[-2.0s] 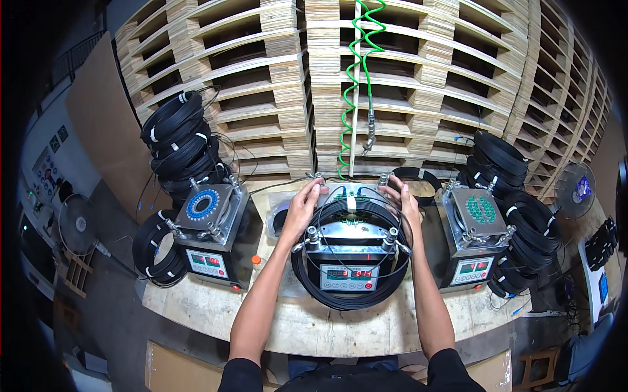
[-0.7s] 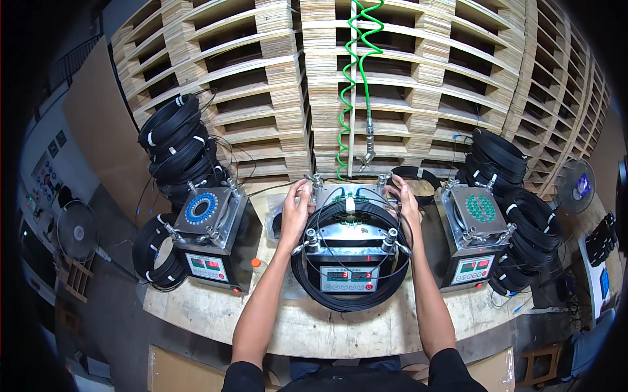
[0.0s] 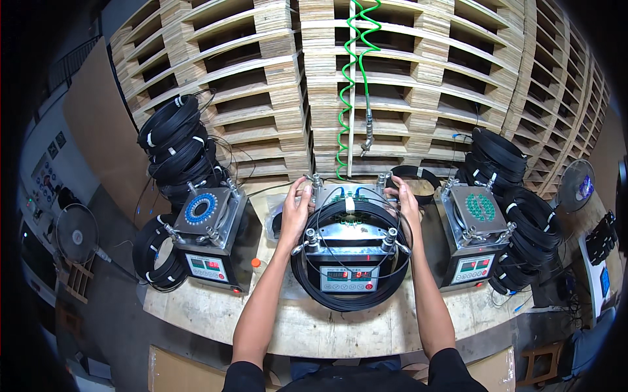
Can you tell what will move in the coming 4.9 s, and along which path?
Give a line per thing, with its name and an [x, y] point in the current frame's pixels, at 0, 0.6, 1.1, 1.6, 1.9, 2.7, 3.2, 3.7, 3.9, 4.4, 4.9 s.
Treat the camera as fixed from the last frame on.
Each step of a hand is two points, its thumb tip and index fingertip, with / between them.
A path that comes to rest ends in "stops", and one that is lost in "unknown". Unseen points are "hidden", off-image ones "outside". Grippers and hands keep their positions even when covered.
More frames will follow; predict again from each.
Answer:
left hand: [310, 188]/[306, 178] [311, 188]/[308, 179] [312, 189]/[312, 179] [308, 188]/[310, 180] [311, 188]/[316, 183] stops

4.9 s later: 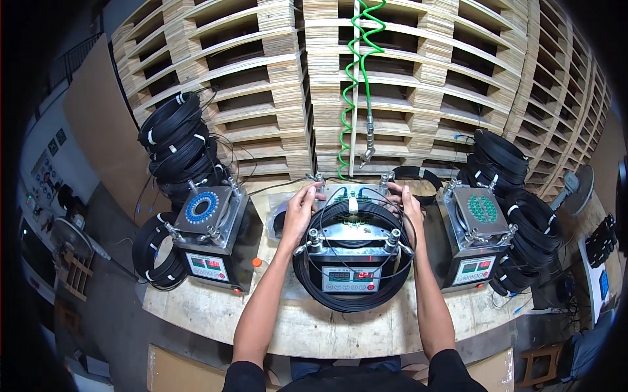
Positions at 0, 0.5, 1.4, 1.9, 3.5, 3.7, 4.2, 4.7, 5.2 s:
right hand: [407, 185]/[388, 186] [409, 185]/[392, 184] [406, 186]/[388, 186] [407, 186]/[389, 184] [407, 186]/[399, 179] stops

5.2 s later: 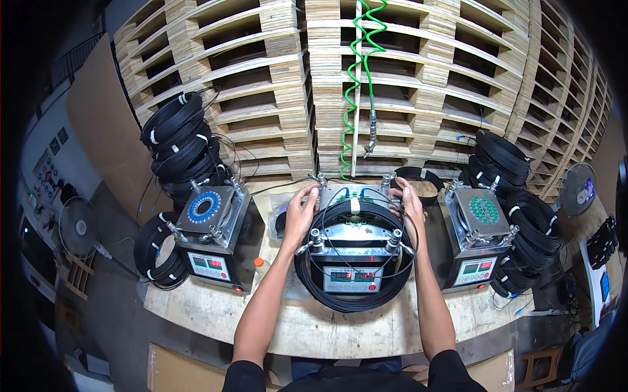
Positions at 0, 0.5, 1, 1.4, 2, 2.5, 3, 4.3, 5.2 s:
left hand: [317, 190]/[320, 187] [320, 191]/[322, 186] [321, 190]/[322, 184] [316, 189]/[318, 185] [316, 190]/[319, 184] [315, 188]/[317, 179] [309, 186]/[312, 179] [305, 184]/[319, 182] [310, 186]/[323, 188]
right hand: [407, 187]/[398, 180] [405, 188]/[396, 181] [410, 187]/[401, 179] [408, 186]/[397, 179] [417, 185]/[400, 178] [418, 185]/[406, 177] [414, 185]/[401, 179] [410, 186]/[401, 181] [390, 172]/[389, 169]

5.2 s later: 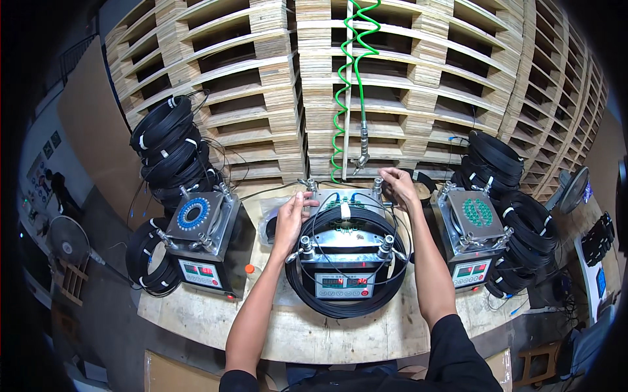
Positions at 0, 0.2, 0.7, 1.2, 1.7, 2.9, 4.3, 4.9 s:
left hand: [299, 192]/[312, 194] [300, 193]/[312, 195] [308, 194]/[315, 193] [295, 177]/[304, 175] [304, 172]/[306, 173] [290, 251]/[288, 256] [319, 253]/[321, 269] [325, 270]/[313, 282]
right hand: [380, 175]/[379, 173] [385, 171]/[385, 167] [368, 173]/[363, 169] [386, 191]/[382, 182] [391, 206]/[386, 198] [409, 238]/[400, 230] [407, 247]/[406, 239] [394, 252]/[402, 258]

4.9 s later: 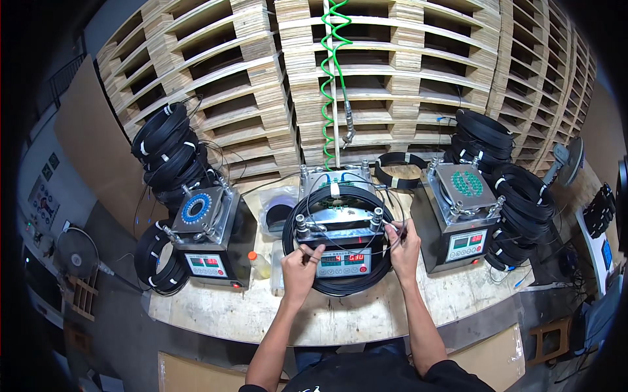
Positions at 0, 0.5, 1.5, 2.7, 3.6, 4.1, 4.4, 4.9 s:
left hand: [322, 249]/[312, 263] [327, 233]/[293, 202] [312, 235]/[300, 204] [331, 179]/[327, 176] [291, 173]/[297, 171] [334, 176]/[330, 171] [334, 183]/[331, 180] [337, 196]/[332, 181]
right hand: [387, 227]/[396, 233] [375, 232]/[385, 237] [353, 171]/[353, 166] [351, 181]/[351, 173] [369, 163]/[364, 158] [342, 180]/[334, 153] [345, 181]/[337, 172] [347, 191]/[353, 181]

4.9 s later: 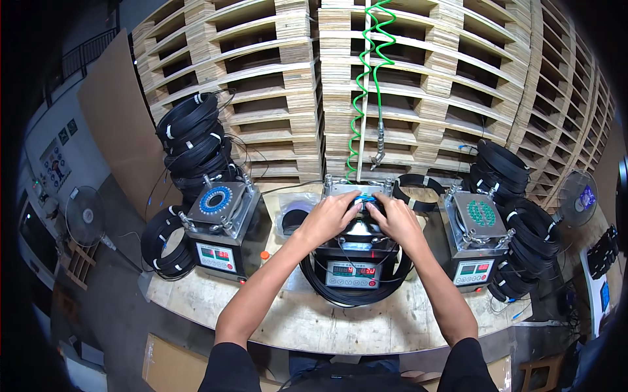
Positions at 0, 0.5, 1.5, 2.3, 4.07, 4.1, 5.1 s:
coiled black fiber cable with blue connectors: [356, 253] [356, 253] [336, 348] [337, 342] stops
square metal polishing plate with green sockets: [359, 216] [359, 216] [359, 216] [359, 216] [343, 181] [342, 181] [332, 168]
left hand: [360, 208]/[357, 194] [354, 212]/[362, 194] [335, 312]/[338, 300] [335, 306]/[334, 297] [322, 205]/[323, 196] [323, 205]/[323, 196] [320, 201]/[318, 208]
right hand: [370, 205]/[377, 197] [374, 214]/[379, 199] [345, 311]/[350, 301] [351, 308]/[356, 300] [362, 156]/[377, 156] [360, 155]/[375, 155] [380, 143]/[384, 135]

